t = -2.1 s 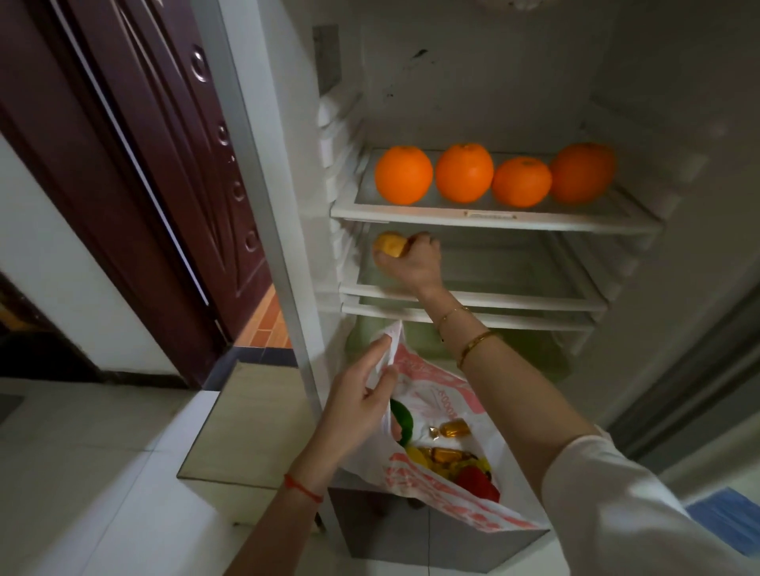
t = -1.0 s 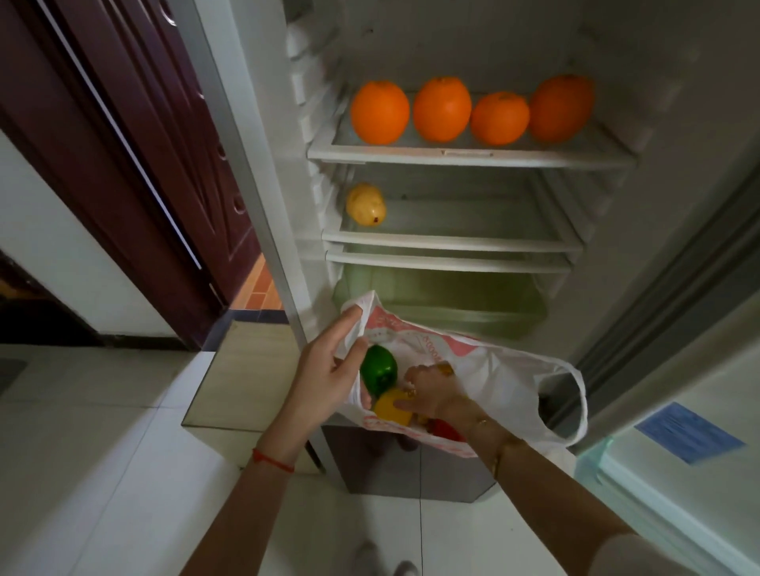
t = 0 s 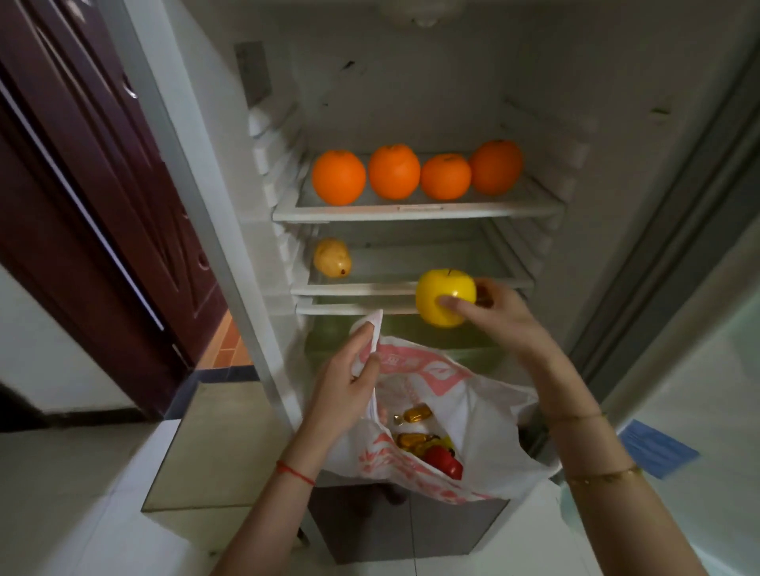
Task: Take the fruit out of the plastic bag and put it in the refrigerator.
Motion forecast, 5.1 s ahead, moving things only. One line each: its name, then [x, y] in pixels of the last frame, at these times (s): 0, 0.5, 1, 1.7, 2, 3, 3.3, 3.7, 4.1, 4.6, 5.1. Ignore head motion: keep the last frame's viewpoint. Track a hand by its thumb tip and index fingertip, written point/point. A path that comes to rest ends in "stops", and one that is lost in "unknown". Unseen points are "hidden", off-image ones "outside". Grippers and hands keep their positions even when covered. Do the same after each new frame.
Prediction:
yellow apple: [445, 297] [514, 177] [502, 172] stops
green bell pepper: [361, 421] [368, 421] [376, 422] [370, 441] [365, 445] [378, 389] [407, 304] [376, 248] stops
red bell pepper: [443, 462] [448, 451] [442, 450] [438, 464] [421, 473] [426, 462] [430, 462] [425, 454] [420, 450] [432, 463] [429, 469]
white plastic bag with red print: [433, 422] [444, 419] [438, 417] [426, 424] [432, 425] [421, 423] [415, 421] [393, 420] [392, 417] [423, 423] [444, 433]
gold-wrapped candies: [416, 413] [419, 411] [417, 409] [415, 418] hidden hidden [407, 416] [402, 411] [399, 407] [404, 417] [411, 420]
left hand: [378, 352]/[371, 316] [379, 343]/[371, 306] [363, 350]/[354, 313] [347, 377]/[337, 340] [337, 389]/[329, 352] [343, 370]/[336, 334] [346, 358]/[336, 322] [339, 356]/[331, 321] [340, 356]/[334, 321] [354, 370]/[346, 332] [366, 389]/[361, 349]
right hand: [442, 303]/[455, 288] [492, 184]/[528, 168] [480, 179]/[518, 162] [399, 394]/[394, 394] [376, 444]/[378, 407] [387, 414]/[385, 367] [399, 332]/[418, 293] [364, 272]/[395, 242] [361, 272]/[397, 242] [399, 398]/[399, 402] [435, 465]/[428, 433]

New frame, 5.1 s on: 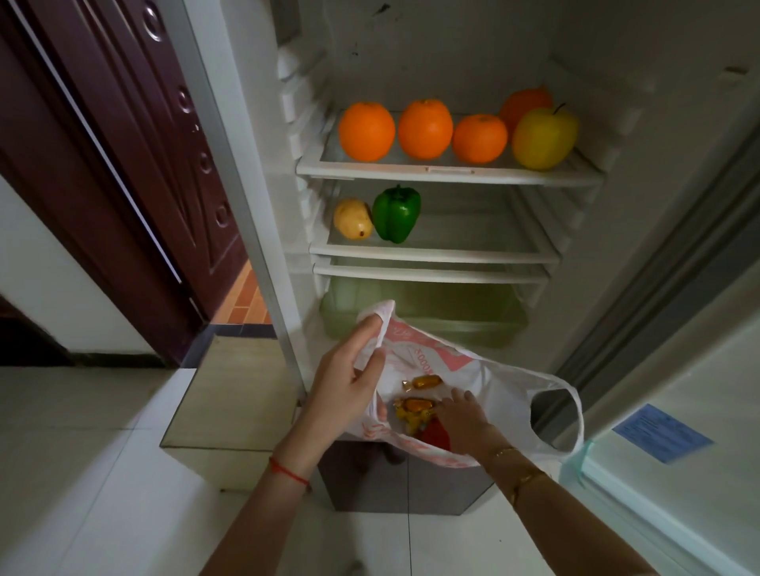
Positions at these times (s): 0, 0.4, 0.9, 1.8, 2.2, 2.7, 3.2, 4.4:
red bell pepper: [435, 433] [438, 433] [446, 311] [452, 220] stops
white plastic bag with red print: [457, 398] [456, 395] [435, 385] [430, 377] [451, 387] [455, 386] [452, 377] [456, 377]
blue and yellow wrapped candies: hidden hidden [437, 410] [436, 403] [432, 415] [414, 414] hidden hidden
left hand: [382, 349]/[380, 310] [388, 346]/[387, 306] [386, 320]/[384, 282] [389, 313]/[386, 277] [390, 336]/[389, 298] [383, 348]/[383, 311] [381, 336]/[381, 304] [387, 333]/[387, 299]
right hand: [440, 430]/[436, 400] [441, 438]/[438, 394] [442, 319]/[463, 275] [437, 237]/[483, 214] [430, 393]/[425, 391] [423, 385]/[419, 362] [411, 404]/[413, 378] [410, 406]/[409, 391]

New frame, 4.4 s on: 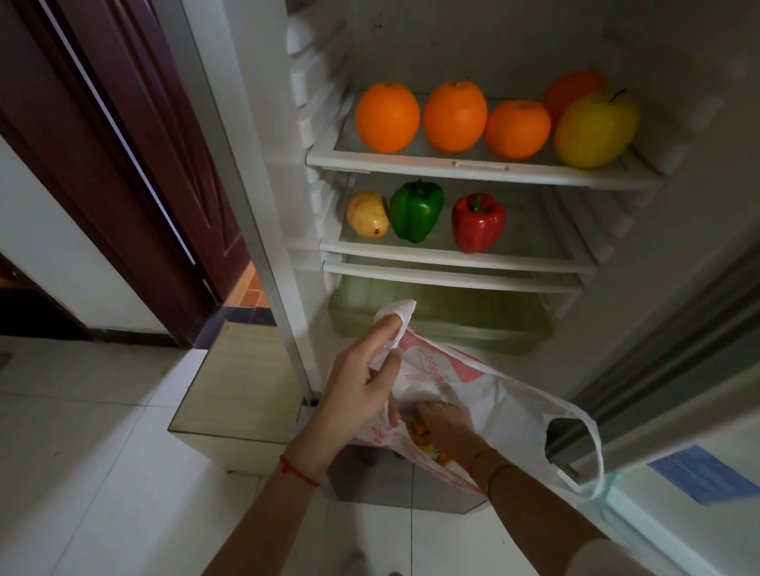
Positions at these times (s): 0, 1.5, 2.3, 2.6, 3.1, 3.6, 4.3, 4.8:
white plastic bag with red print: [475, 406] [474, 432] [494, 446] [488, 442] [489, 441] [481, 428] [477, 418] [480, 419]
gold-wrapped candies: hidden [515, 417] [633, 504] [622, 500] [629, 519] stops
blue and yellow wrapped candies: hidden [498, 483] [523, 501] [510, 498] [509, 493] [465, 477] [429, 432] [431, 428]
left hand: [400, 351]/[401, 312] [469, 368]/[473, 325] [482, 373]/[487, 329] [466, 377]/[472, 333] [464, 378]/[476, 333] [440, 390]/[456, 349] [430, 376]/[443, 341] [430, 374]/[444, 334]
right hand: [420, 416]/[420, 399] [507, 424]/[518, 423] [630, 493]/[625, 524] [608, 502]/[624, 525] [607, 433]/[600, 443] [455, 442]/[444, 424] [430, 443]/[425, 412] [433, 444]/[436, 401]

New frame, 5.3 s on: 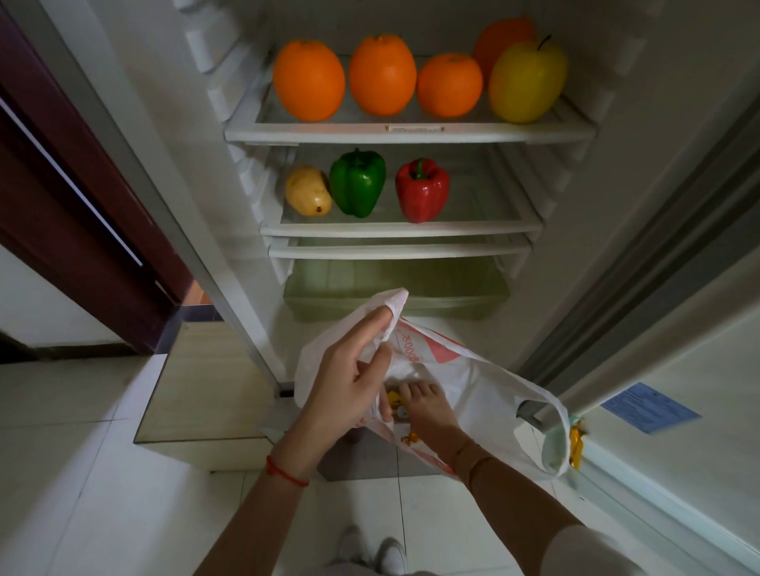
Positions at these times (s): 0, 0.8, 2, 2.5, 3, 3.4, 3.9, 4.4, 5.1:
white plastic bag with red print: [433, 382] [437, 393] [453, 414] [445, 413] [439, 405] [433, 393] [434, 389] [439, 401] [468, 420]
blue and yellow wrapped candies: [398, 404] [411, 384] [582, 440] stops
gold and yellow wrapped candies: hidden [424, 438] [468, 456] [450, 450] [405, 413] [390, 407] [387, 407] [446, 387] [623, 458]
left hand: [387, 346]/[392, 305] [387, 342]/[392, 299] [445, 351]/[457, 303] [413, 355]/[425, 311] [390, 364]/[410, 326] [382, 355]/[393, 314] [381, 351]/[389, 309] [437, 351]/[443, 306] [474, 353]/[478, 306]
right hand: [398, 442]/[404, 404] [398, 395]/[408, 373] [567, 454]/[586, 471] [548, 387]/[553, 414] [411, 446]/[405, 418] [398, 430]/[392, 395] [387, 414]/[389, 390] [431, 404]/[444, 393] [609, 458]/[620, 489]

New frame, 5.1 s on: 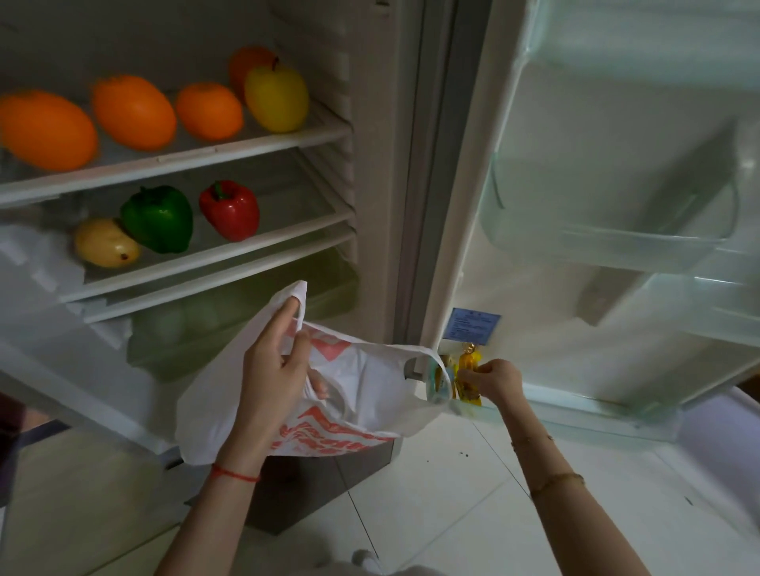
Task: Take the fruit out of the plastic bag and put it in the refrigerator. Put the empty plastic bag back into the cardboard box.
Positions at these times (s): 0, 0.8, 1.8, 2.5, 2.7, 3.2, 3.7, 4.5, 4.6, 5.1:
white plastic bag with red print: [321, 390] [311, 383] outside [29, 538] [49, 486] [106, 442] [112, 453] [114, 469] stops
left hand: [306, 331]/[297, 291] [235, 359]/[218, 319] outside outside outside outside/[4, 487] outside outside outside outside
right hand: [464, 373]/[475, 393] [413, 356]/[416, 365] [39, 496]/[72, 495] outside outside [51, 418]/[59, 394] outside/[7, 378] outside/[2, 463] [0, 534]/[36, 474] outside

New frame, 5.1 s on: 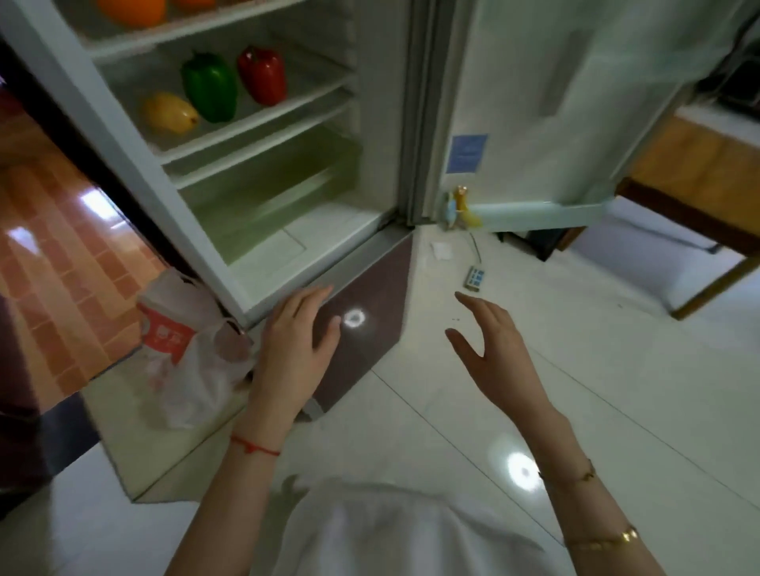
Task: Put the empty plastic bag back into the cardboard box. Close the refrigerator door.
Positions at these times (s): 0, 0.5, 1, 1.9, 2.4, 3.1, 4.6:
refrigerator door: [564, 95] [564, 95] [564, 95] [522, 12] [575, 30] [578, 104] [322, 38]
left hand: [336, 319]/[330, 287] [555, 295]/[553, 259] [666, 164]/[670, 130] [743, 72]/[728, 49] outside outside [316, 291]/[243, 249]
right hand: [449, 333]/[459, 295] [668, 330]/[680, 299] [739, 201]/[750, 178] [739, 39]/[723, 33] outside outside [381, 231]/[352, 171]

